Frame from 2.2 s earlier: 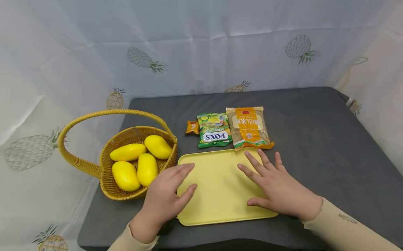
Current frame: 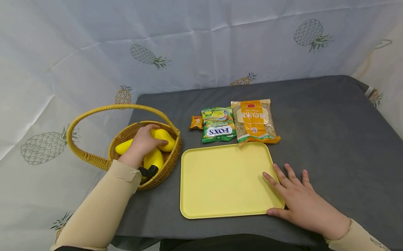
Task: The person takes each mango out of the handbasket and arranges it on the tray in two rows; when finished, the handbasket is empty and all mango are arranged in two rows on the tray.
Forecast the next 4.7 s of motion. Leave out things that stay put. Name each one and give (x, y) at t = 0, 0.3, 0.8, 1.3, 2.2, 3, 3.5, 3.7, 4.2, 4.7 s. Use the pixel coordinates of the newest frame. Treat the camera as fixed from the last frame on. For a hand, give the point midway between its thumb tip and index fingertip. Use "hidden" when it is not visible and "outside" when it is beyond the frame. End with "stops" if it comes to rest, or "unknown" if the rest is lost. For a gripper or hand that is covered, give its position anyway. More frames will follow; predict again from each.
yellow mango: (163, 140) (163, 139) (161, 137) (158, 136) (153, 140) (215, 161) (240, 163) (244, 161) (250, 163) (250, 161)
left hand: (162, 135) (161, 134) (159, 132) (153, 132) (146, 137) (214, 159) (240, 159) (245, 155) (250, 153) (245, 153)

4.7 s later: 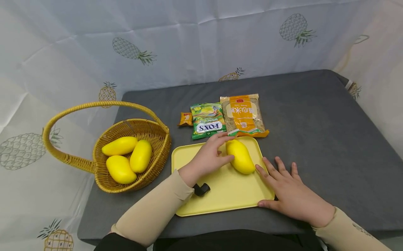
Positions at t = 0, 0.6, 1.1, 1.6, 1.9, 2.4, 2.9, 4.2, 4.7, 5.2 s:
yellow mango: (140, 156) (140, 156) (140, 156) (140, 156) (140, 156) (140, 155) (143, 154) (163, 153) (182, 160) (187, 161)
left hand: (235, 148) (205, 142) (162, 131) (140, 135) (142, 144) (144, 149) (148, 154) (167, 157) (187, 161) (192, 162)

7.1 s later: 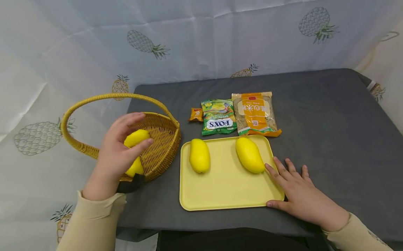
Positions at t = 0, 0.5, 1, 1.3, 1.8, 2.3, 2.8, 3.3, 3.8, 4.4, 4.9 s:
yellow mango: (135, 138) (135, 138) (136, 138) (137, 137) (139, 137) (144, 128) (149, 129) (173, 146) (221, 171) (234, 177) (236, 183)
left hand: (148, 129) (141, 123) (142, 134) (143, 135) (142, 136) (146, 126) (150, 122) (172, 139) (221, 161) (235, 166) (234, 170)

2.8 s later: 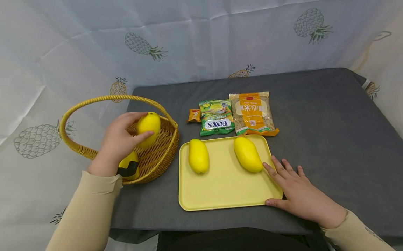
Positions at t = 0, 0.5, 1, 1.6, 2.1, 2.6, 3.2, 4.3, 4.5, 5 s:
yellow mango: (148, 130) (171, 146) (220, 170) (233, 177) (235, 182) (235, 186) stops
left hand: (148, 123) (170, 139) (219, 160) (233, 166) (233, 169) (232, 173) (225, 175) (139, 138) (130, 141) (134, 151)

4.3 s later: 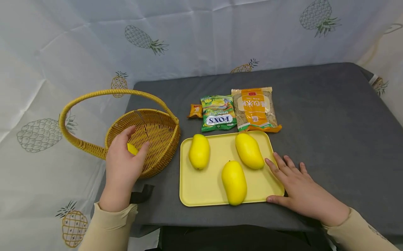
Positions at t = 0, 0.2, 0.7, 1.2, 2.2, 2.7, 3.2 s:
yellow mango: (132, 151) (132, 151) (132, 157) (136, 156) (135, 148) (157, 155) (179, 174)
left hand: (139, 134) (130, 137) (135, 147) (136, 152) (140, 145) (163, 157) (185, 176)

